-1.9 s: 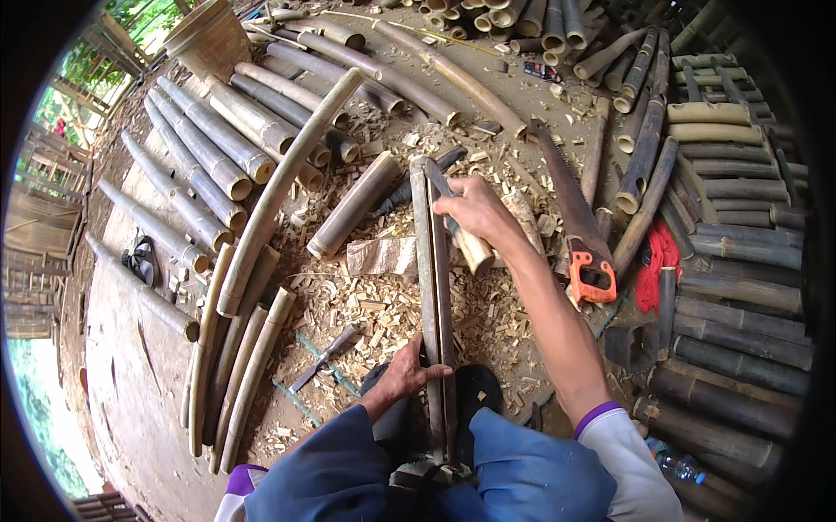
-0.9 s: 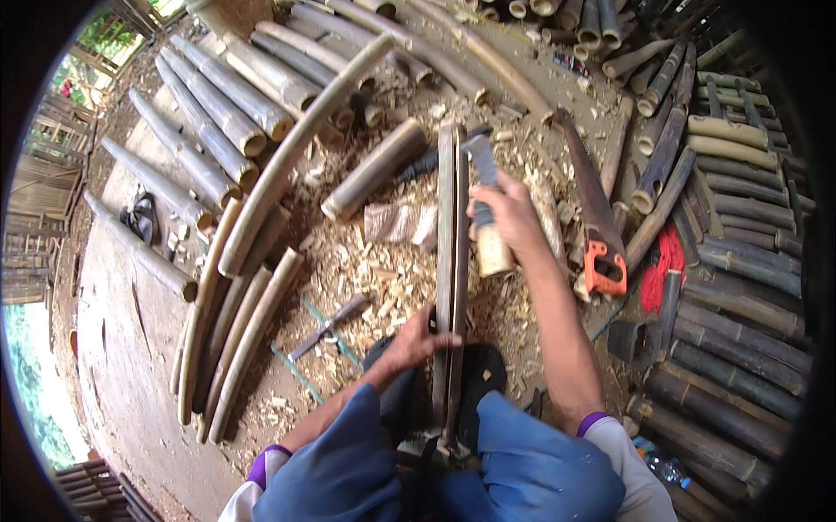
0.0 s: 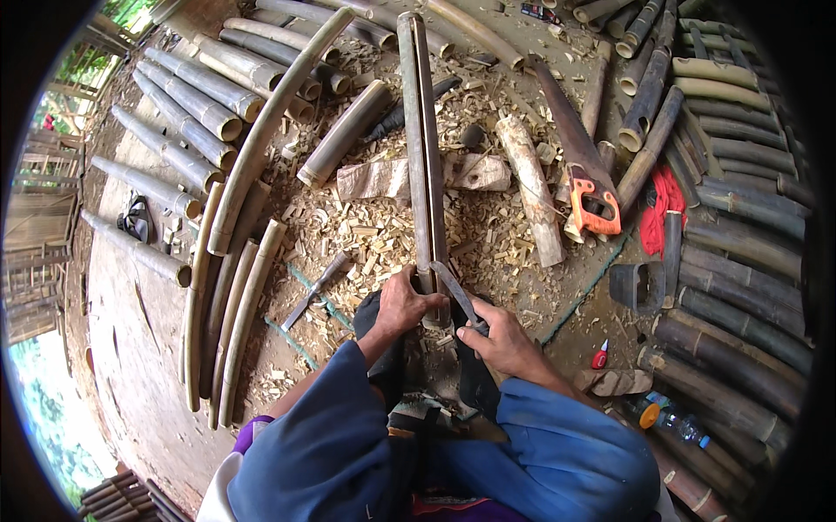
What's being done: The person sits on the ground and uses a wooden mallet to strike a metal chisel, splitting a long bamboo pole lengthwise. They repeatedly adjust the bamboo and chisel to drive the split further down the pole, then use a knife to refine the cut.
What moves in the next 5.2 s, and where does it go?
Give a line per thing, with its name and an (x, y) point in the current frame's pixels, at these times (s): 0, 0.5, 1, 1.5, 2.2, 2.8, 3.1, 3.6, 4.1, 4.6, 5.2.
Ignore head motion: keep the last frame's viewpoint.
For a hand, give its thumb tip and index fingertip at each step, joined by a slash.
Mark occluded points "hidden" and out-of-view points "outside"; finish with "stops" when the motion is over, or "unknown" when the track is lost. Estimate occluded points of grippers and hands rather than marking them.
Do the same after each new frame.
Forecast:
slotted dark bamboo pole: (426, 176) (423, 178) (423, 173) (420, 169) (401, 86) (373, 120) (363, 122) (348, 127) (330, 124) (312, 135) (282, 125)
curved knife with wooden handle: (470, 317) (468, 318) (460, 319) (470, 153) (532, 290) (775, 139) hidden (541, 192) (471, 282) (463, 300) (557, 215)
left hand: (443, 300)/(423, 278) (441, 299)/(430, 282) (442, 299)/(430, 284) (439, 301)/(416, 277) (441, 203)/(398, 164) outside outside outside outside (197, 33)/(235, 25) (145, 16)/outside
right hand: (462, 333)/(460, 295) (460, 333)/(460, 295) (447, 319)/(446, 303) (454, 141)/(453, 143) (535, 277)/(522, 262) unknown

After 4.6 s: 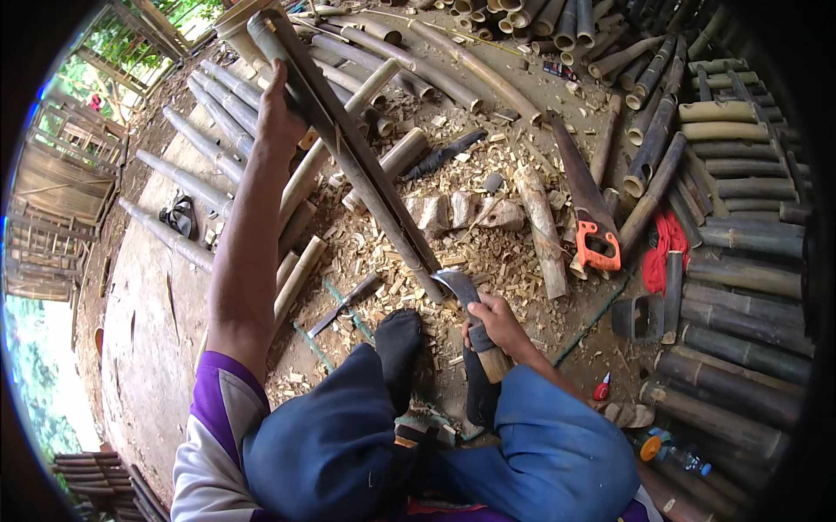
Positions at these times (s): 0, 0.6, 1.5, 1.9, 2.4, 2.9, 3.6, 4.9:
slotted dark bamboo pole: (359, 167) (352, 150) (388, 156) (377, 153) (354, 162) (354, 165) (392, 147) (363, 151)
curved knife with wooden handle: (475, 322) (544, 235) (477, 95) (454, 228) (472, 314) (522, 325) (549, 338) (519, 321)
long tan bamboo pole: (313, 159) (313, 159) (313, 159) (313, 159) (313, 159) (313, 159) (313, 159) (405, 236)
small red glue bottle: (602, 389) (602, 389) (602, 389) (602, 389) (602, 389) (602, 389) (602, 389) (575, 333)
left hand: (274, 62)/(304, 62) (255, 39)/(305, 31) (297, 11)/(350, 8) (284, 13)/(325, 7) (254, 44)/(280, 38) (399, 189)/(379, 182) (383, 179)/(371, 162) (381, 295)/(382, 277)
right hand: (471, 305)/(467, 311) (529, 210)/(499, 176) (494, 93)/(434, 24) (479, 224)/(437, 180) (469, 309)/(447, 282) (521, 331)/(517, 297) (550, 340)/(559, 325) (569, 337)/(570, 335)

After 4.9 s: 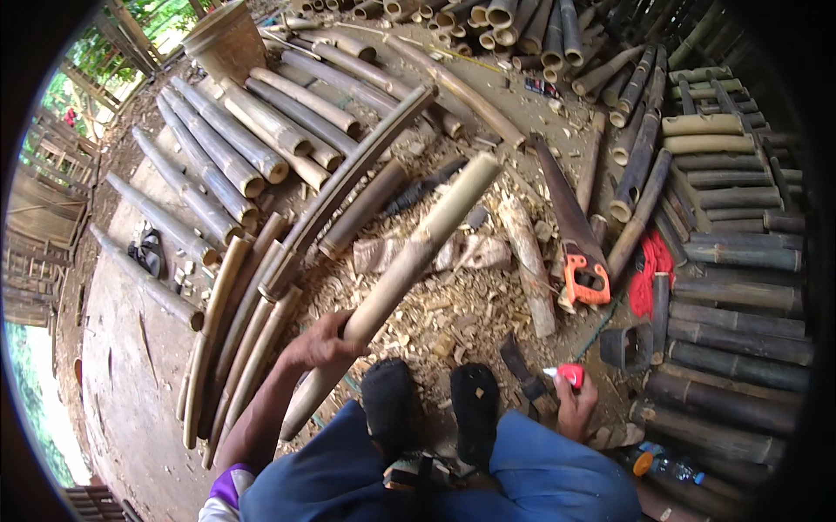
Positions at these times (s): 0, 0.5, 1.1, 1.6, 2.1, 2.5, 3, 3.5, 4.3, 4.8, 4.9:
long tan bamboo pole: (389, 290) (372, 388) (363, 379) (362, 376) (359, 374) (361, 371) (363, 369) (365, 364) (309, 181) (360, 156) (358, 150)
small red glue bottle: (567, 376) (464, 309) (445, 314) (447, 316) (460, 308) (456, 317) (459, 316) (504, 308) (584, 398) (588, 393) (588, 393)
left hand: (366, 351)/(365, 328) (362, 418)/(351, 401) (349, 406)/(339, 392) (348, 406)/(337, 385) (346, 405)/(336, 380) (341, 405)/(334, 382) (340, 404)/(333, 376) (341, 400)/(330, 377) (313, 208)/(296, 193) (329, 180)/(327, 161) (358, 241)/(362, 232)
right hand: (560, 377)/(561, 374) (453, 313)/(456, 313) (437, 320)/(442, 319) (440, 322)/(448, 323) (452, 313)/(456, 314) (449, 323)/(454, 323) (451, 321)/(456, 322) (502, 313)/(497, 315) (570, 400)/(589, 386) (583, 311)/(584, 286) (576, 299)/(574, 286)

